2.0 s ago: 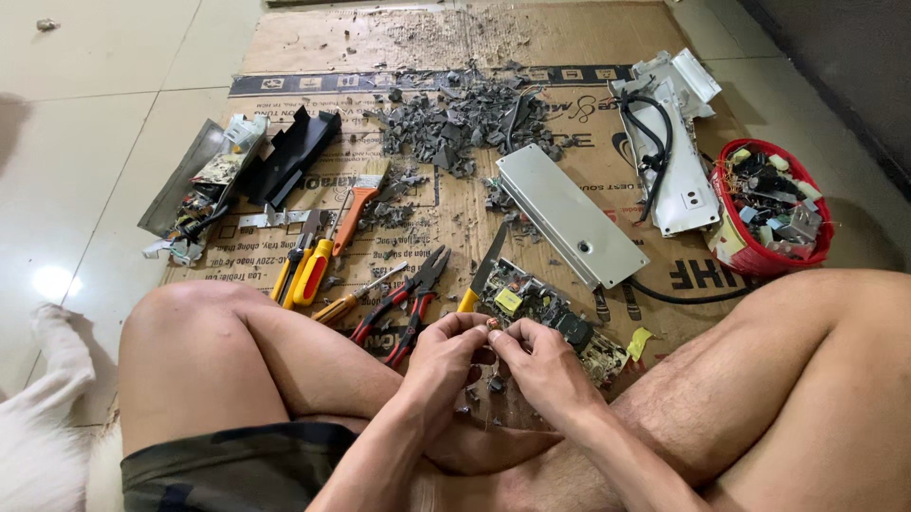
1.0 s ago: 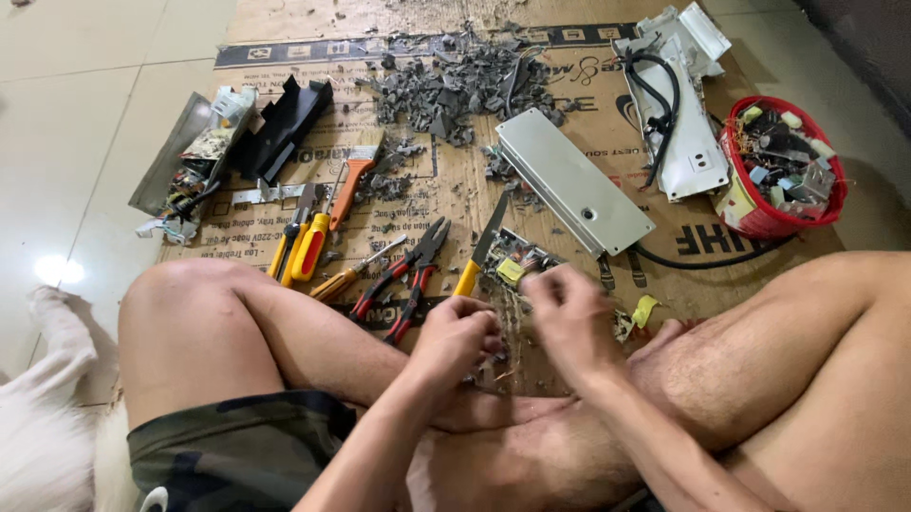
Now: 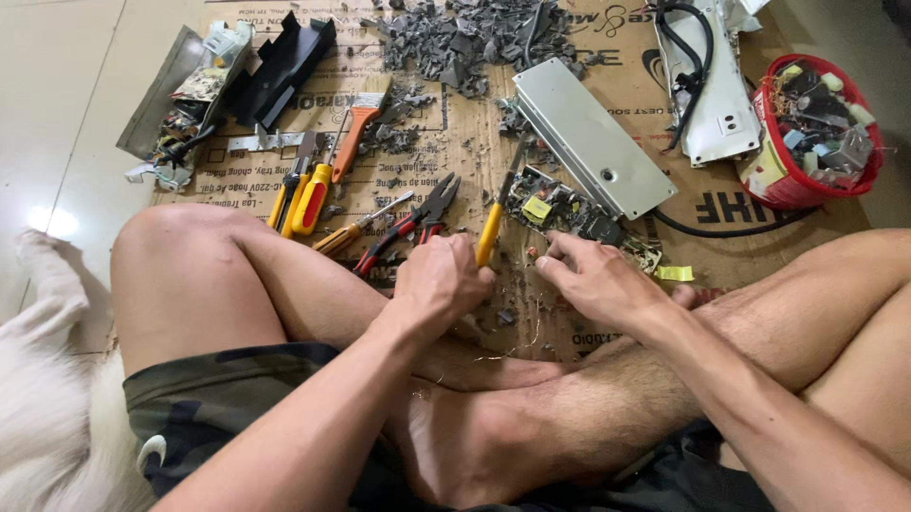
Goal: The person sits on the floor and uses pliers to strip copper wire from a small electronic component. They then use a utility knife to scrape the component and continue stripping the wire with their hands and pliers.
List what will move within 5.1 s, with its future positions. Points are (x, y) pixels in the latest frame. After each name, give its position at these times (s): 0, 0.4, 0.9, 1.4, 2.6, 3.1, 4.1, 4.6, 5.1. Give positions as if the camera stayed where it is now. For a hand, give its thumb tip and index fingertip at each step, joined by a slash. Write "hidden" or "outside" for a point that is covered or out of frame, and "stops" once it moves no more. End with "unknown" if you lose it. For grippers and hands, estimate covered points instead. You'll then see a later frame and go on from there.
small copper wire coil component: (534, 253) (543, 223) (576, 210) (743, 176) (704, 176) (701, 173) (742, 123) (706, 142) (699, 151)
yellow-handled knife: (497, 208) (384, 148) (418, 167) stops
orange-handled paintbrush: (357, 127) (357, 127) (357, 127) (357, 114) (546, 243) (561, 266) (555, 272) (533, 261) (504, 236)
circuit board with yellow transformer: (581, 223) (590, 201) (614, 187) stops
silver rectangular metal casing: (594, 138) (596, 134) (607, 120) stops
left hand: (487, 272)/(466, 270) (400, 216)/(387, 217) (374, 190)/(370, 174) (361, 183)/(362, 176) (531, 246)/(535, 238) (526, 245)/(536, 244) (519, 262)/(532, 256) (512, 270)/(520, 249) (467, 216)/(485, 217)
right hand: (548, 265)/(554, 273) (548, 241)/(554, 246) (586, 215)/(584, 230) (747, 186)/(738, 184) (698, 187)/(686, 191) (701, 186)/(691, 187) (747, 130)/(727, 141) (706, 160)/(689, 165) (694, 170)/(683, 169)

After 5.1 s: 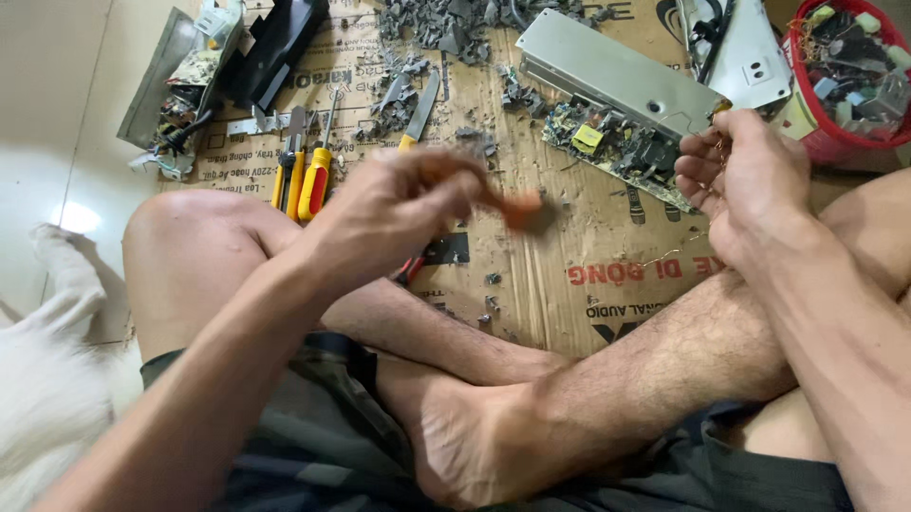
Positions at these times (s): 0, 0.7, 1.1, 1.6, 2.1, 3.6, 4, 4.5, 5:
small copper wire coil component: (722, 107) (701, 114) (690, 111) (718, 109) (605, 147) (523, 211) (530, 203) (531, 208) (523, 224)
orange-handled paintbrush: (510, 208) (484, 162) (470, 140) (510, 154) (439, 119) (424, 132) stops
left hand: (469, 188)/(489, 189) (455, 154)/(459, 190) (449, 120)/(452, 119) (470, 139)/(481, 144) (477, 182)/(446, 148) (528, 228)/(538, 228) (548, 227)/(550, 228) (551, 234)/(549, 235) (508, 236)/(516, 213)
right hand: (716, 128)/(704, 128) (696, 131)/(688, 133) (683, 128)/(680, 140) (716, 124)/(703, 135) (612, 164)/(595, 167) (548, 231)/(542, 228) (558, 222)/(550, 220) (545, 230)/(544, 230) (534, 246)/(540, 241)

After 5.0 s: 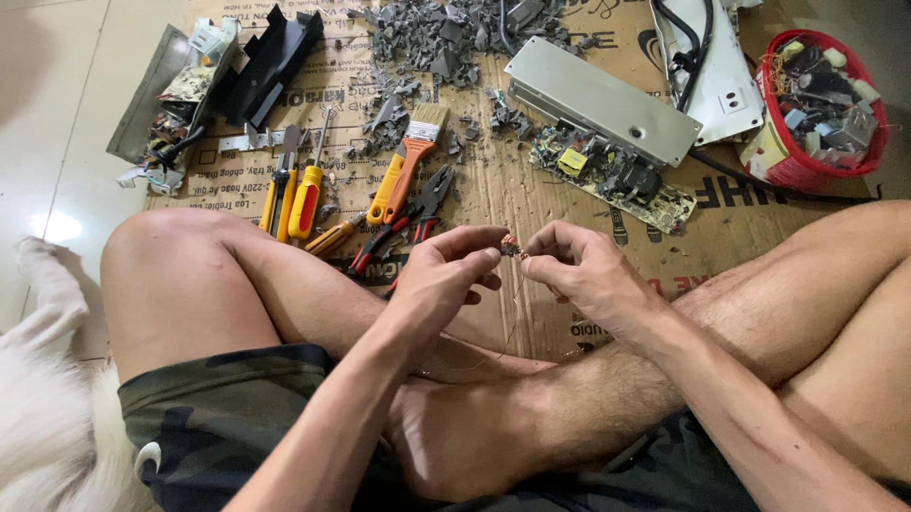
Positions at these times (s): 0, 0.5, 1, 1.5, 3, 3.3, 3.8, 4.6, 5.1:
small copper wire coil component: (510, 245) (507, 255) (508, 253) (480, 246) hidden hidden hidden (471, 218) (471, 218)
left hand: (495, 257)/(503, 233) (501, 263)/(505, 236) (507, 258)/(511, 241) (477, 249)/(482, 229) (522, 251)/(533, 234) (551, 250)/(553, 242) (544, 246)/(551, 253) (657, 136)/(659, 152) (656, 125)/(674, 126)
right hand: (520, 267)/(526, 261) (509, 272)/(503, 291) (519, 261)/(517, 280) (531, 245)/(533, 250) (609, 227)/(576, 231) (627, 223)/(596, 232) (628, 219)/(594, 239) (741, 113)/(736, 111) (747, 96)/(733, 98)

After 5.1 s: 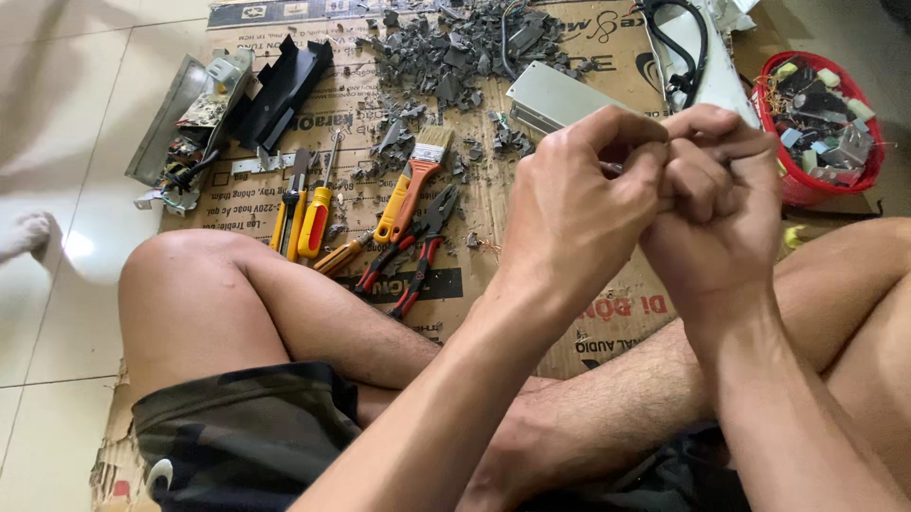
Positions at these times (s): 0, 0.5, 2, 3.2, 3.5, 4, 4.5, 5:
small copper wire coil component: (474, 240) (474, 240) (474, 240) (474, 240) (501, 214) (517, 206) (528, 195) (535, 186)
red and black pliers: (423, 235) (423, 235) (423, 235) (423, 235) (423, 235) (431, 233) (459, 243) (499, 243)
left hand: (650, 152)/(668, 151) (601, 182)/(587, 185) (449, 235)/(447, 237) (456, 245)/(440, 267) (451, 278)/(409, 248) (427, 279)/(402, 250) (475, 278)/(482, 281) (507, 291)/(508, 275)
right hand: (739, 122)/(726, 123) (622, 184)/(615, 189) (511, 267)/(508, 254) (511, 267)/(519, 257) (536, 246)/(543, 234) (550, 231)/(558, 225) (554, 232)/(556, 220) (568, 220)/(569, 211)

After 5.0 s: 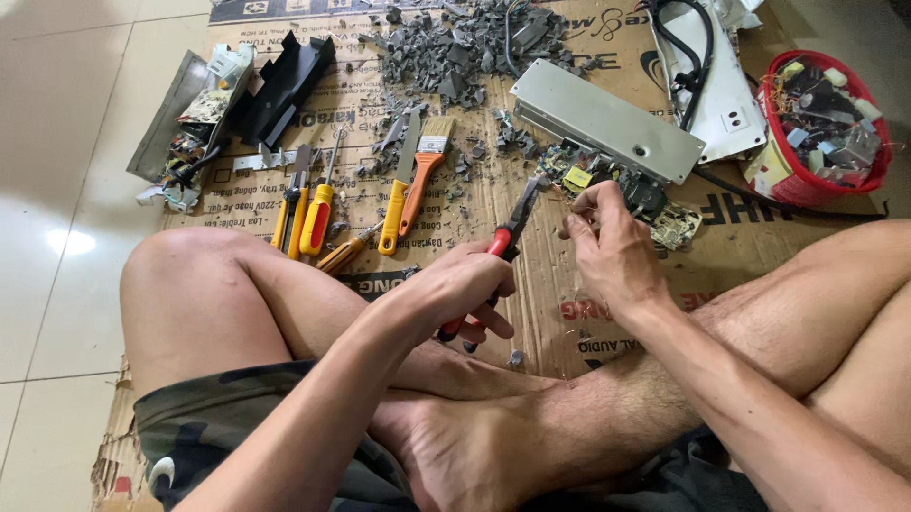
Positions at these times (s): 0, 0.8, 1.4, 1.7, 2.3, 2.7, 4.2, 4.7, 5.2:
small copper wire coil component: (541, 185) (539, 188) (531, 196) (528, 200) (526, 201) (525, 200) (504, 162) (508, 170) (541, 200)
left hand: (510, 290)/(511, 274) (513, 289)/(510, 271) (504, 292)/(503, 263) (501, 295)/(501, 267) (502, 292)/(497, 263) (498, 292)/(497, 270) (514, 267)/(520, 266) (513, 277)/(517, 279) (511, 294)/(517, 289)
right hand: (572, 219)/(573, 210) (564, 221)/(561, 215) (562, 221)/(560, 218) (562, 224)/(559, 219) (559, 227)/(557, 221) (557, 230)/(556, 222) (456, 329)/(506, 264) (464, 328)/(502, 277) (564, 213)/(587, 174)

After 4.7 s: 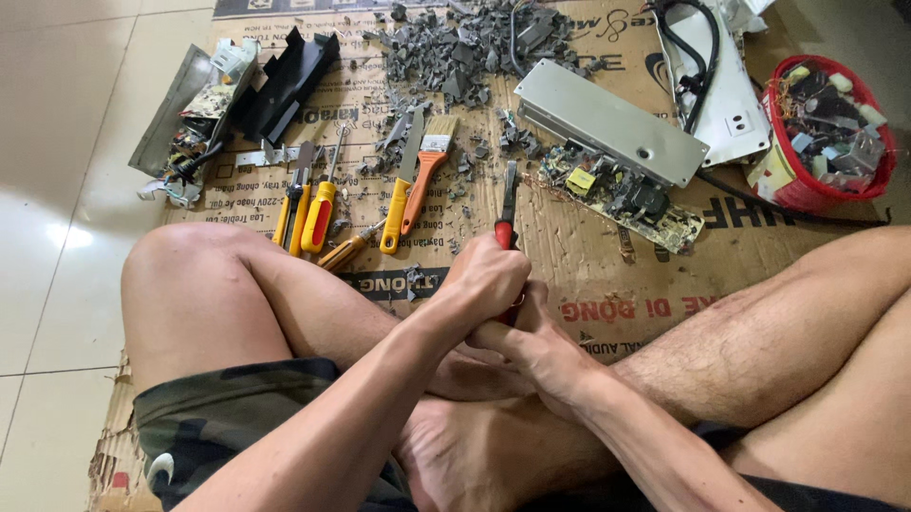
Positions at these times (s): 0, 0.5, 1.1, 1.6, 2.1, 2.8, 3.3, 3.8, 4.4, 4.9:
small copper wire coil component: (512, 169) (543, 200) (553, 219) (535, 248) (543, 255) (522, 263) stops
red and black pliers: (505, 235) (511, 258) (478, 252) (501, 243) stops
left hand: (515, 277)/(519, 279) (513, 294)/(519, 289) (508, 222)/(497, 241) (536, 243)/(528, 249) (541, 251)/(535, 260) (512, 252)/(511, 268) (512, 261)/(510, 273) stops
right hand: (466, 327)/(504, 276) (568, 214)/(591, 175) (569, 242)/(554, 259) (540, 253)/(538, 264) (536, 260)/(542, 270) (542, 269)/(539, 283) (539, 268)/(542, 281) (540, 268)/(542, 279) (536, 269)/(538, 267) (537, 269)/(543, 275)

